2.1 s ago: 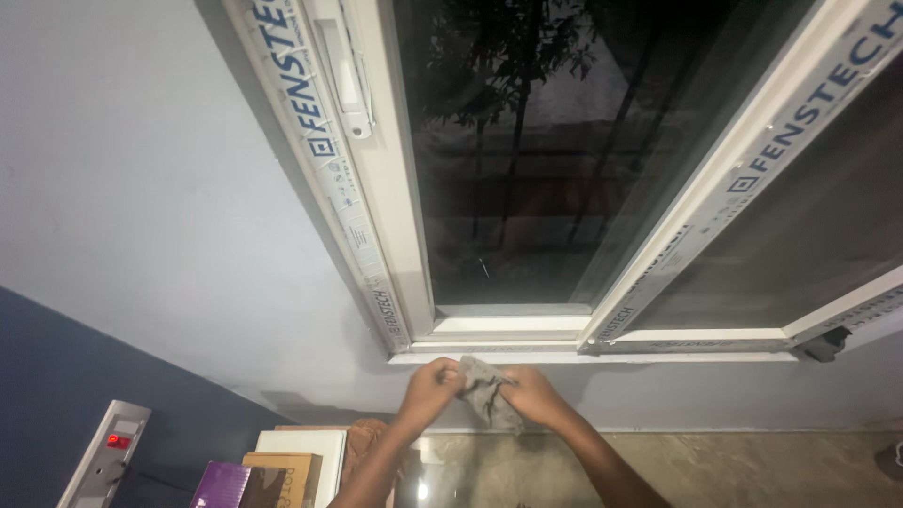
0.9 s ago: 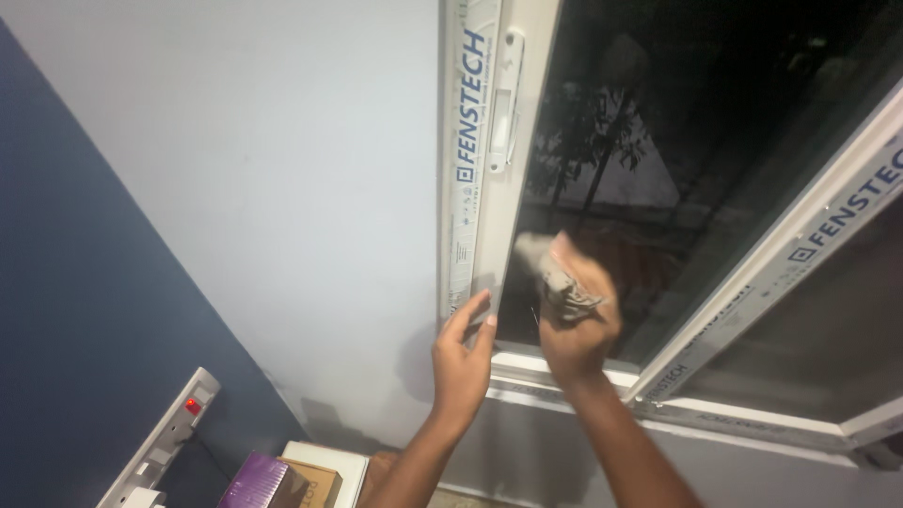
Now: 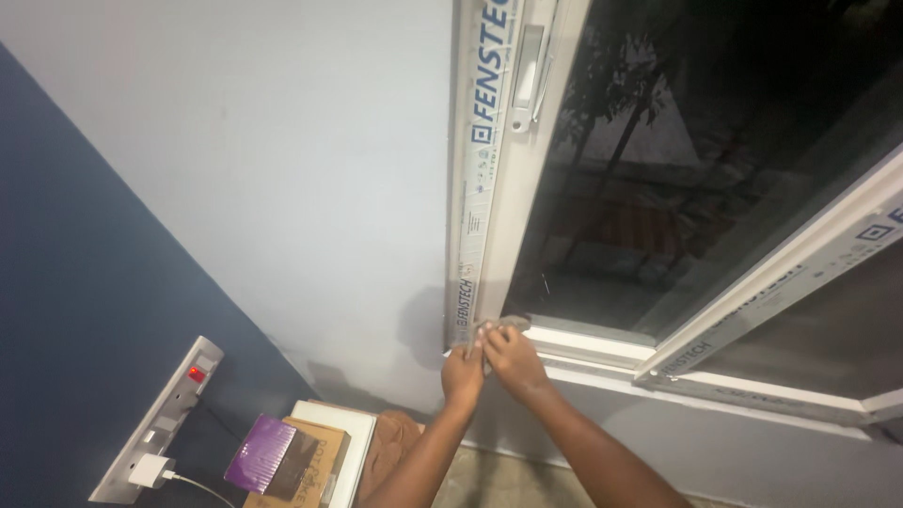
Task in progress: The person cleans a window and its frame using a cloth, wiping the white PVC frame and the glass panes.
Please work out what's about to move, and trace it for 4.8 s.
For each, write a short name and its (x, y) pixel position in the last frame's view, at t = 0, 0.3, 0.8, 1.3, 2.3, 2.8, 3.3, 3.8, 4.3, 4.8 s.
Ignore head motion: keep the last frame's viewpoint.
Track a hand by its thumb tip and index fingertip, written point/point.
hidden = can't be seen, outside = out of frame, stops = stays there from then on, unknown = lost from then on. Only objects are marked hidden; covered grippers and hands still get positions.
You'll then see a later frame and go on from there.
grey-beige cleaning cloth: (497, 336) (498, 358) (598, 378) (580, 350) (621, 368) (484, 318) hidden hidden (575, 86) (509, 320)
left hand: (478, 344)/(476, 358) (481, 365)/(484, 379) (540, 392)/(540, 404) (495, 384)/(501, 385) (512, 354)/(510, 344) (464, 332)/(460, 317) outside outside (527, 183)/(528, 168) (480, 314)/(486, 325)
right hand: (492, 356)/(481, 333) (495, 366)/(488, 352) (602, 382)/(599, 368) (587, 366)/(585, 339) (608, 375)/(631, 364) (480, 330)/(489, 309) unknown

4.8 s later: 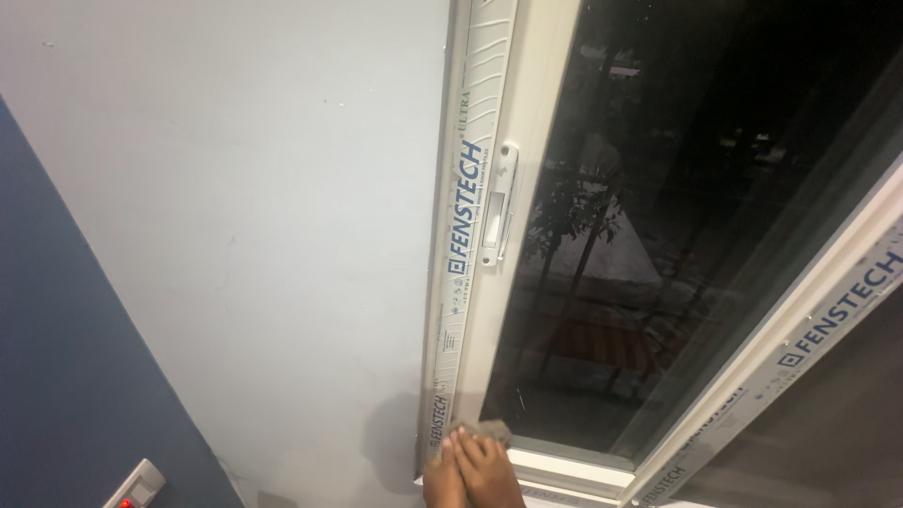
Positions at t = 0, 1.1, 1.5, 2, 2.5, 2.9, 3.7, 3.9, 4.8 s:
grey-beige cleaning cloth: (483, 435) outside outside outside outside outside outside outside hidden
left hand: (454, 428)/(460, 440) outside outside outside outside outside outside outside outside
right hand: (458, 459)/(455, 435) outside outside outside unknown

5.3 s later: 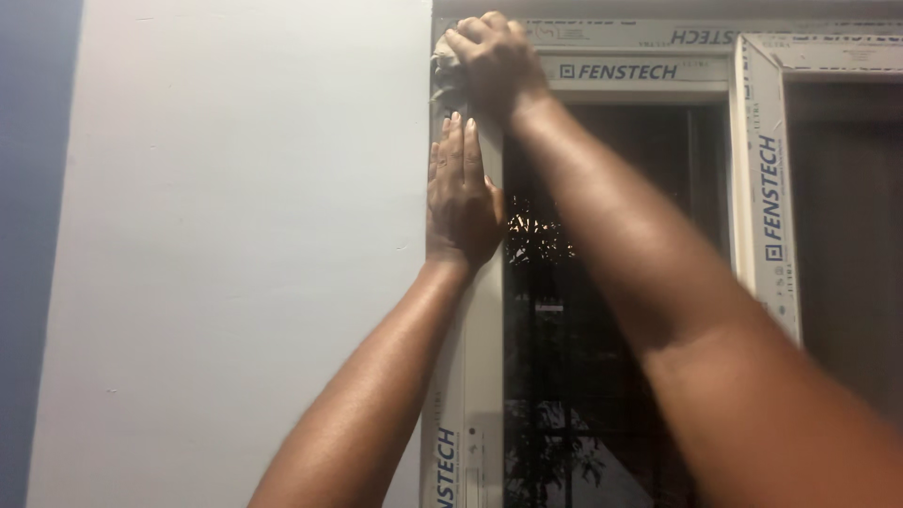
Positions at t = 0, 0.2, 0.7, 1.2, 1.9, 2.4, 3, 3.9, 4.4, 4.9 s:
grey-beige cleaning cloth: (453, 68) (542, 55) (640, 49) (417, 97) (413, 447) outside outside (444, 44) (427, 96) (427, 238)
left hand: (483, 182)/(465, 122) (478, 186)/(458, 139) (478, 187)/(453, 146) (422, 222)/(407, 176) outside/(414, 458) outside outside (422, 75)/(429, 38) (421, 124)/(426, 122) (415, 272)/(419, 249)
right hand: (447, 84)/(452, 39) (542, 59)/(538, 36) (664, 54)/(654, 44) (431, 99)/(417, 86) (387, 491)/(397, 460) outside outside (445, 62)/(430, 45) (440, 124)/(423, 119) (438, 263)/(429, 255)

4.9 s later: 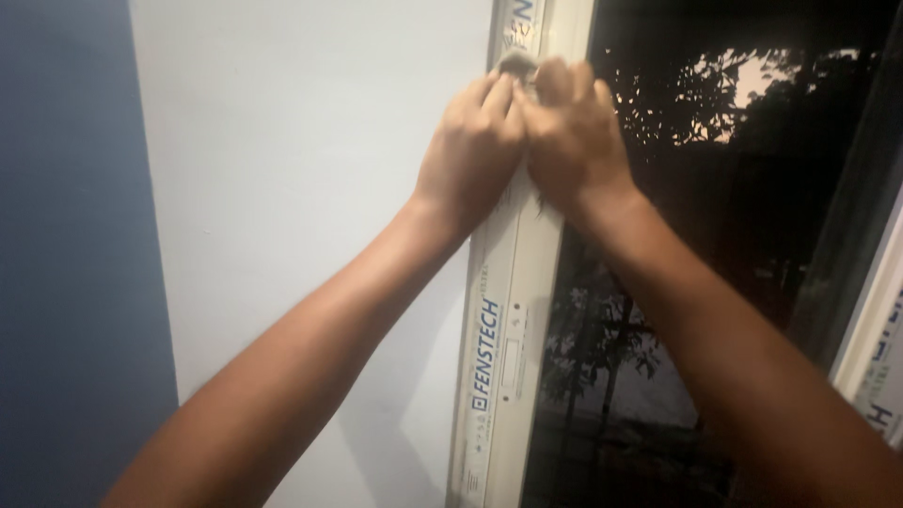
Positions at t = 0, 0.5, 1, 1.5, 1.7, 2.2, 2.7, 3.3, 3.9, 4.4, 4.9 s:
grey-beige cleaning cloth: (522, 73) (481, 369) outside outside outside outside outside outside outside outside outside
left hand: (502, 119)/(510, 89) (461, 408)/(465, 382) outside outside outside outside outside outside outside outside outside
right hand: (532, 108)/(521, 98) (486, 408)/(476, 378) outside outside outside outside outside outside outside outside outside

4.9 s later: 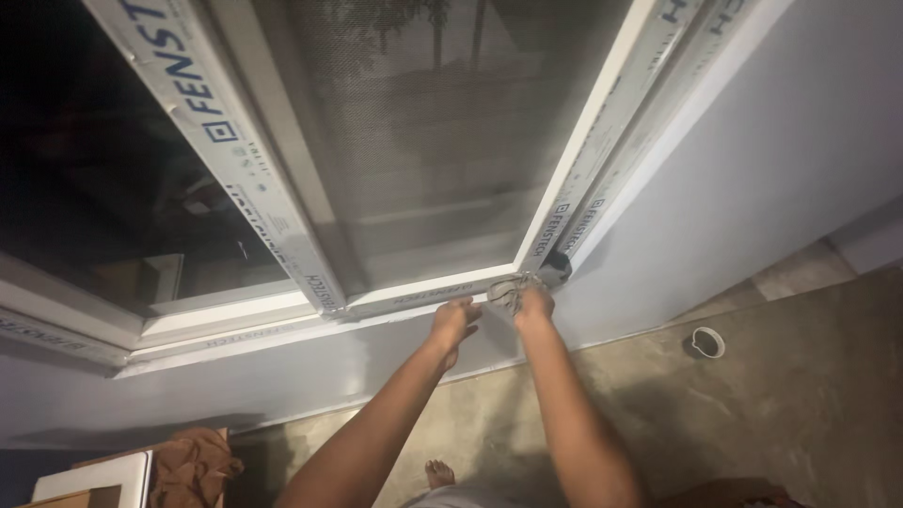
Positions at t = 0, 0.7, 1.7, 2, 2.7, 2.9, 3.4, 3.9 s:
grey-beige cleaning cloth: (512, 292) (484, 298) (392, 308) (499, 283) (462, 344) (478, 332) (499, 323) (483, 341)
left hand: (474, 309)/(473, 299) (405, 332)/(411, 327) (360, 334)/(365, 324) (391, 339)/(395, 330) (441, 324)/(457, 315) (460, 313)/(475, 304) (493, 327)/(495, 291) (469, 310)/(477, 317)
right hand: (524, 283)/(525, 281) (488, 300)/(495, 288) (408, 325)/(397, 296) (511, 299)/(501, 270) (474, 343)/(464, 324) (502, 330)/(492, 321) (543, 312)/(529, 295) (557, 294)/(571, 280)

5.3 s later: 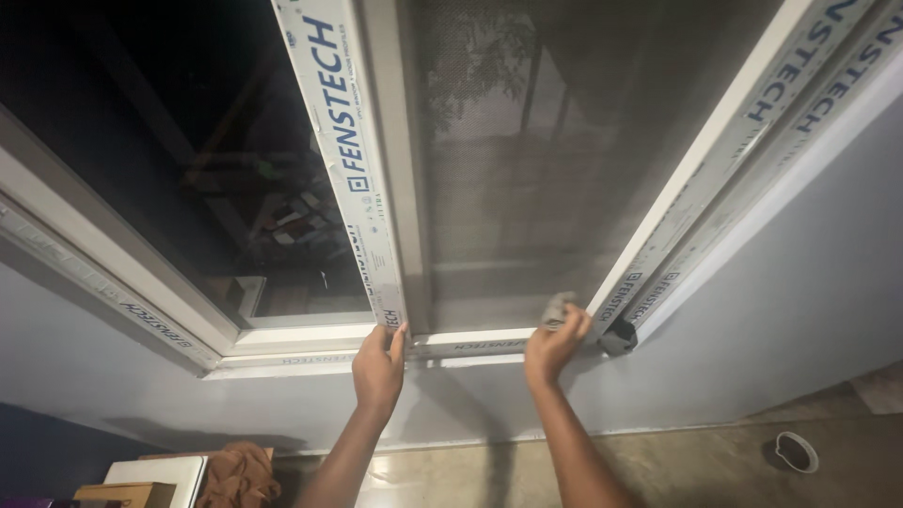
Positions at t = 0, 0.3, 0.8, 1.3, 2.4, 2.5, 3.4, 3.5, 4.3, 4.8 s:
grey-beige cleaning cloth: (560, 312) (430, 332) (620, 299) (568, 295) (488, 292) (434, 308) (469, 286) (433, 298) (527, 266) (413, 293)
left hand: (403, 327)/(394, 340) (397, 331)/(396, 339) (398, 333)/(391, 348) (409, 290)/(395, 261) (401, 282)/(400, 249) (404, 286)/(402, 252) (400, 285)/(402, 255) (404, 287)/(403, 254) (390, 286)/(394, 256) (394, 288)/(394, 257)
right hand: (549, 321)/(565, 305) (428, 336)/(436, 322) (606, 309)/(628, 299) (561, 307)/(575, 290) (488, 300)/(496, 279) (443, 327)/(440, 294) (471, 298)/(475, 272) (439, 306)/(444, 279) (528, 263)/(545, 244) (427, 298)/(421, 267)

